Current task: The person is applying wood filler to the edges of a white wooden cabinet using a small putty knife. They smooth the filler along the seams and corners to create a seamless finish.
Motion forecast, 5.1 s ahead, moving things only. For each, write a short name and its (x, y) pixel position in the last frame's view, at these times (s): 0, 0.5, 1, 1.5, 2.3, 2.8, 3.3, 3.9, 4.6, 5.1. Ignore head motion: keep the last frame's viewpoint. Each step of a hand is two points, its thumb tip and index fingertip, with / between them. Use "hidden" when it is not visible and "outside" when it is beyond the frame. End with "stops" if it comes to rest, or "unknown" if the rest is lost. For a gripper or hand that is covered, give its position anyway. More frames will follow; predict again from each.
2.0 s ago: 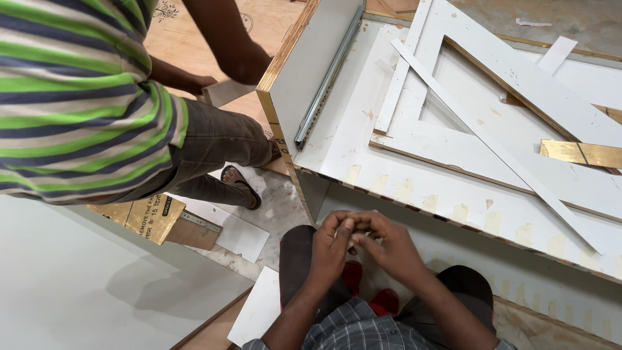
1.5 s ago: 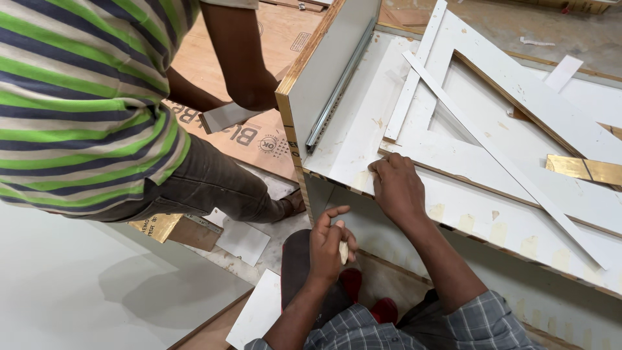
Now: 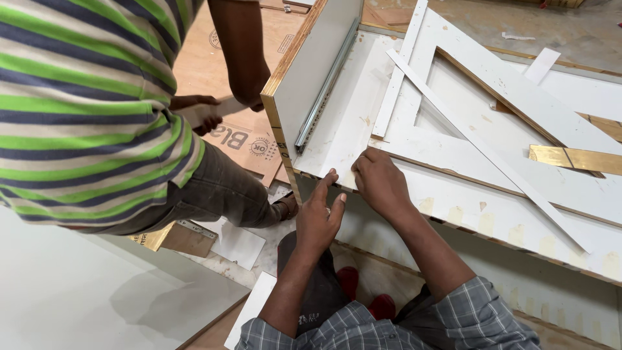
cream ball of masking tape: (328, 212) (327, 213) (307, 219) (307, 212) (323, 214) (351, 224) (365, 233) (370, 230) (349, 226) (351, 228)
strip of masking tape: hidden hidden (338, 193) (340, 195) (349, 219) (354, 234) (376, 231) hidden hidden hidden
left hand: (342, 197)/(333, 174) (342, 202)/(335, 179) (306, 211)/(305, 204) (311, 210)/(312, 199) (307, 208)/(323, 200) (325, 220)/(354, 214) (355, 233)/(367, 217) (354, 223)/(358, 217) (344, 226)/(355, 211) (351, 205)/(355, 216)
right hand: (357, 174)/(357, 170) (356, 175)/(361, 174) (340, 203)/(345, 198) (345, 205)/(349, 198) (345, 246)/(348, 243) (383, 222)/(379, 224) (389, 225)/(389, 224) (390, 225)/(389, 225) (382, 197)/(379, 187) (388, 192)/(383, 188)

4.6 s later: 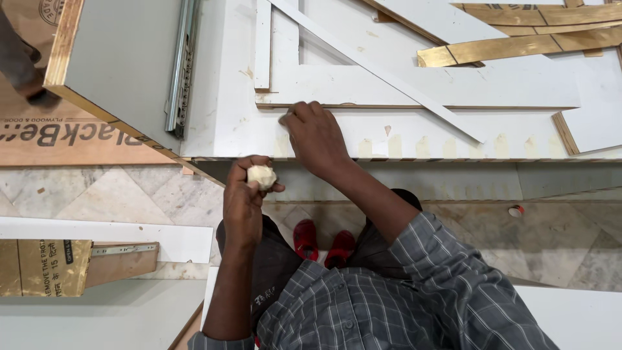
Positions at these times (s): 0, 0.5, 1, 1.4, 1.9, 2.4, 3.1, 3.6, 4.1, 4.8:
cream ball of masking tape: (260, 177) (262, 179) (230, 130) (253, 129) (252, 130) (245, 113) (249, 111) (247, 113) (251, 118) (278, 125)
strip of masking tape: (283, 144) (283, 144) (283, 144) (283, 144) (277, 142) (285, 157) (294, 172) (257, 167) (268, 119) (290, 119)
left hand: (254, 179)/(261, 158) (250, 155)/(263, 164) (237, 106)/(245, 116) (242, 98)/(255, 111) (247, 103)/(255, 113) (259, 115)/(248, 96) (258, 118)/(252, 87) (220, 114)/(257, 93) (248, 134)/(256, 96) (258, 124)/(271, 109)
right hand: (290, 131)/(283, 121) (296, 123)/(288, 121) (296, 126)/(291, 130) (297, 129)/(290, 131) (285, 136)/(289, 133) (279, 150)/(283, 148) (302, 194)/(298, 186) (297, 164)/(291, 156) (304, 123)/(303, 113) (303, 119)/(313, 109)

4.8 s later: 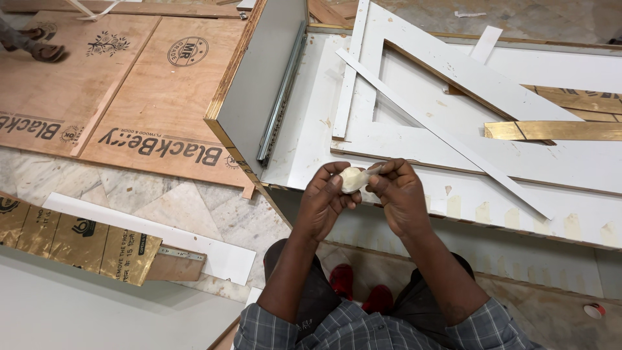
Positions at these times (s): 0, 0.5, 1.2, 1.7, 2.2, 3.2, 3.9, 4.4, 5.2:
cream ball of masking tape: (352, 179) (356, 177) (357, 164) (356, 164) (342, 161) (344, 160) (346, 160) (351, 161) (355, 166)
strip of masking tape: (369, 190) (369, 190) (369, 190) (369, 190) (369, 190) (368, 192) (367, 193) (366, 198) (366, 208)
left hand: (337, 176)/(349, 165) (338, 168)/(351, 168) (358, 170)/(361, 152) (361, 169)/(361, 152) (359, 161)/(348, 150) (364, 160)/(344, 145) (343, 153)/(351, 145) (368, 160)/(362, 157) (367, 164)/(373, 163)
right hand: (374, 177)/(384, 170) (360, 189)/(368, 161) (388, 183)/(380, 177) (383, 184)/(381, 174) (380, 184)/(379, 179) (375, 185)/(375, 181) (364, 197)/(369, 177) (364, 205)/(363, 200) (369, 217)/(368, 209)

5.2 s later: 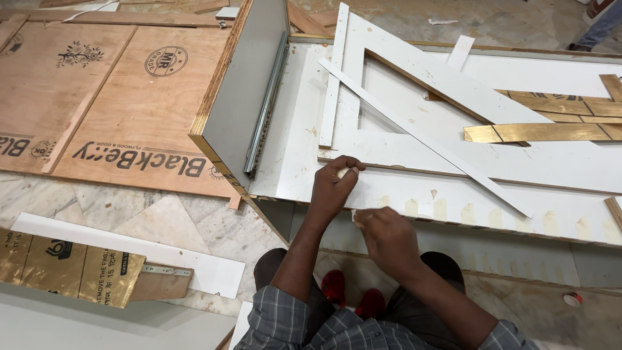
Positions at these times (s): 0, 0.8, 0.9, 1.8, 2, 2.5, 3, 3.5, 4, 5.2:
cream ball of masking tape: (343, 173) (336, 179) (335, 178) (334, 167) (334, 168) (347, 167) (355, 177) (363, 178) (361, 187) (359, 191)
strip of masking tape: (356, 216) (339, 276) (338, 281) (353, 162) (355, 164) (364, 163) (379, 173) (378, 180) hidden hidden
left hand: (354, 171)/(360, 170) (347, 168)/(355, 172) (344, 164)/(351, 171) (314, 162)/(347, 150) (328, 155)/(344, 151) (340, 164)/(336, 144) (338, 172)/(345, 164) (365, 191)/(357, 169) (358, 192)/(360, 176) (350, 192)/(362, 174)
right hand: (359, 224)/(357, 215) (352, 299)/(348, 290) (342, 293)/(342, 289) (377, 169)/(375, 162) (373, 169)/(372, 164) (368, 167)/(375, 162) (372, 183)/(378, 173) (366, 194)/(376, 177) (378, 187)/(373, 178) (372, 190)/(371, 174)

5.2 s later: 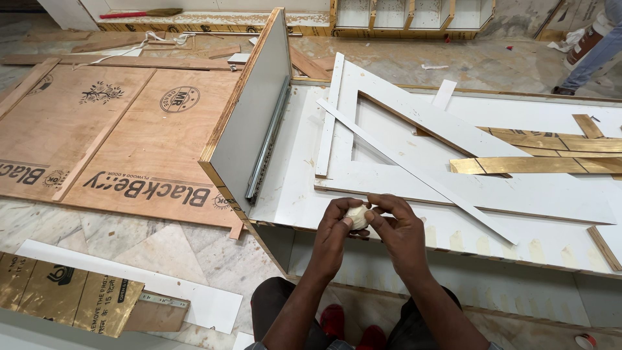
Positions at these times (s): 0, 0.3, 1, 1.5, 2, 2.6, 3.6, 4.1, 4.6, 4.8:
cream ball of masking tape: (357, 218) (354, 220) (352, 200) (363, 212) (362, 208) (362, 207) (364, 205) (370, 200) (371, 193) (373, 190)
strip of masking tape: hidden hidden (375, 231) (375, 231) (375, 231) (375, 231) hidden hidden (385, 213) (388, 220)
left hand: (348, 218)/(359, 201) (344, 200)/(354, 189) (365, 193)/(358, 188) (366, 197)/(366, 206) (360, 191)/(369, 197) (361, 192)/(369, 198) (361, 191)/(369, 198) (367, 186)/(377, 189) (371, 185)/(379, 186) (374, 183)/(381, 182)
right hand: (368, 216)/(368, 201) (356, 231)/(358, 216) (394, 229)/(388, 223) (386, 228)/(383, 225) (386, 231)/(379, 229) (384, 226)/(379, 222) (386, 225)/(382, 223) (391, 233)/(395, 226) (389, 223)/(393, 204) (390, 216)/(389, 209)

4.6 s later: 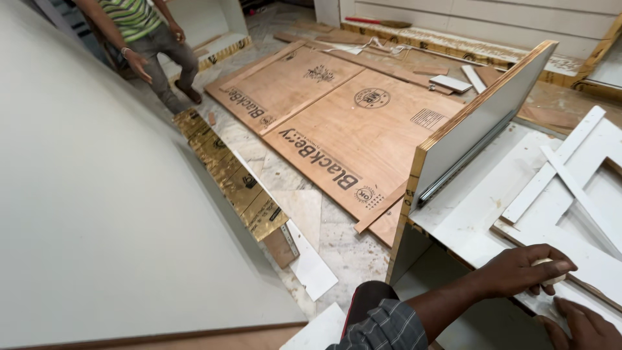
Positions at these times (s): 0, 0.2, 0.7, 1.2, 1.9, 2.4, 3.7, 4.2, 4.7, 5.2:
cream ball of masking tape: (551, 272) (554, 270) (552, 266) (514, 282) (458, 305) (471, 309) hidden (475, 176) (507, 189) (532, 200)
strip of masking tape: (544, 306) (546, 316) (537, 328) (517, 322) (482, 311) hidden hidden hidden hidden hidden
left hand: (559, 263)/(565, 270) (563, 263)/(569, 268) (560, 258)/(569, 266) (555, 269)/(569, 272) (465, 308)/(478, 291) (454, 283)/(483, 286) (505, 260)/(513, 259) (526, 196)/(525, 184) (529, 139)/(519, 135) (489, 185)/(474, 168)
right hand: (544, 321)/(562, 303) (551, 313)/(555, 306) (533, 341)/(536, 331) outside (490, 311)/(489, 310) (486, 310)/(484, 295) (538, 263)/(535, 255) (466, 189)/(472, 163) (469, 208)/(468, 189) (524, 191)/(525, 194)

